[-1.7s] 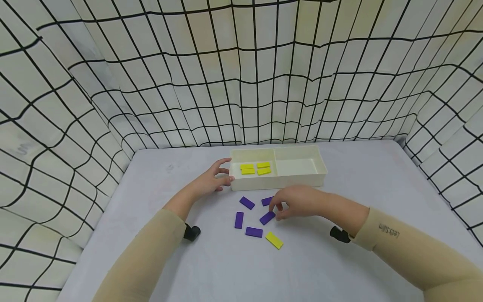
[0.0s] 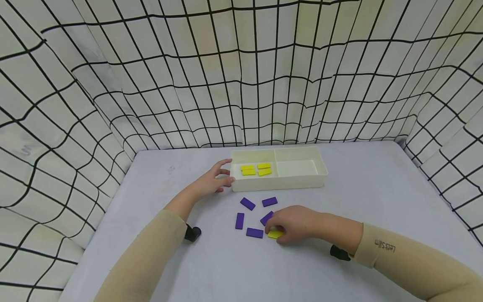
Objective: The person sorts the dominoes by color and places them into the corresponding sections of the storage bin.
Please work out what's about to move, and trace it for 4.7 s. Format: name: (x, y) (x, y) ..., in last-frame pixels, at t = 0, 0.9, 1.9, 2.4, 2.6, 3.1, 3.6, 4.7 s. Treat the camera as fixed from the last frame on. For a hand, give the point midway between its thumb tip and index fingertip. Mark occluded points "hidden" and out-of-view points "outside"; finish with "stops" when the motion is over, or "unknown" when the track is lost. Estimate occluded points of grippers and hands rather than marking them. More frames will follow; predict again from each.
yellow domino: (275, 234) (276, 206) (263, 173) (259, 169) (257, 169) stops
right hand: (263, 236) (263, 208) (250, 175) (248, 170) (247, 170) stops

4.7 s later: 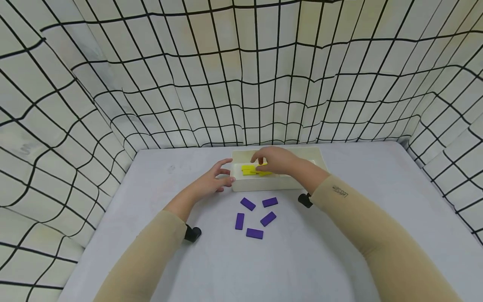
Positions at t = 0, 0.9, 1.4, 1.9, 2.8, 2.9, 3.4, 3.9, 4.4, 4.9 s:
purple domino: (269, 202) (269, 202) (269, 202) (270, 202) (271, 202) (271, 202) (271, 198) (279, 181) (290, 168) (290, 166)
right hand: (245, 167) (258, 184) (261, 198) (259, 205) (258, 205) (258, 205) (258, 201) (266, 184) (277, 170) (278, 167)

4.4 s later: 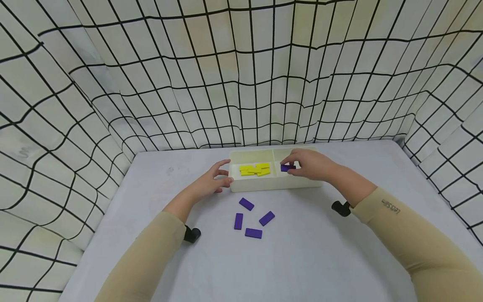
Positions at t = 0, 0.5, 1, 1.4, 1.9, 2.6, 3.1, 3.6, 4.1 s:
right hand: (275, 170) (275, 167) (273, 167) (272, 169) (272, 167) (272, 164) (275, 166) (273, 172) (262, 195)

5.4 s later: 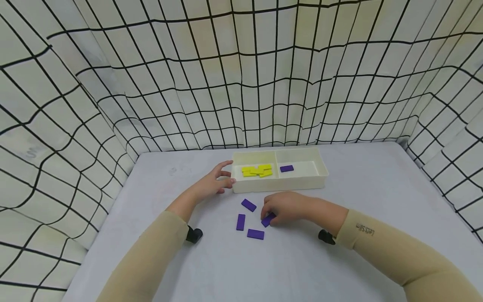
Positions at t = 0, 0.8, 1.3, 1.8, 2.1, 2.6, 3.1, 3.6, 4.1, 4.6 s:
purple domino: (269, 219) (270, 211) (276, 190) (291, 171) (297, 166) (299, 165) (300, 164) stops
right hand: (257, 222) (257, 214) (263, 192) (279, 173) (285, 167) (287, 168) (289, 166) (291, 169) (290, 168) (288, 164)

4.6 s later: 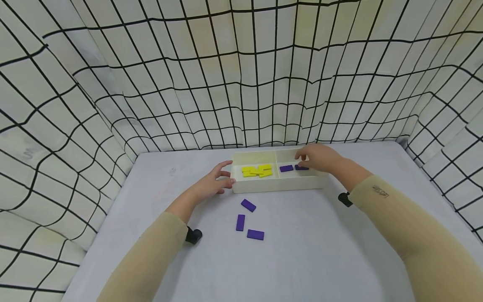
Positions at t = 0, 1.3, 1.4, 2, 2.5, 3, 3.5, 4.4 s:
purple domino: (255, 235) (255, 235) (255, 235) (255, 235) (255, 235) (255, 235) (255, 233) (269, 202)
right hand: (288, 163) (266, 191) (263, 195) (250, 216) (244, 232) (242, 236) (243, 235) (257, 204)

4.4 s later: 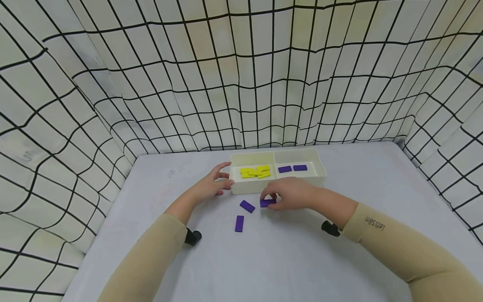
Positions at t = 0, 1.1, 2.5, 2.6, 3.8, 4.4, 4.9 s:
purple domino: (268, 203) (293, 169) (286, 175) stops
right hand: (256, 205) (279, 171) (276, 175) (276, 174) (278, 169) (271, 187) (257, 203)

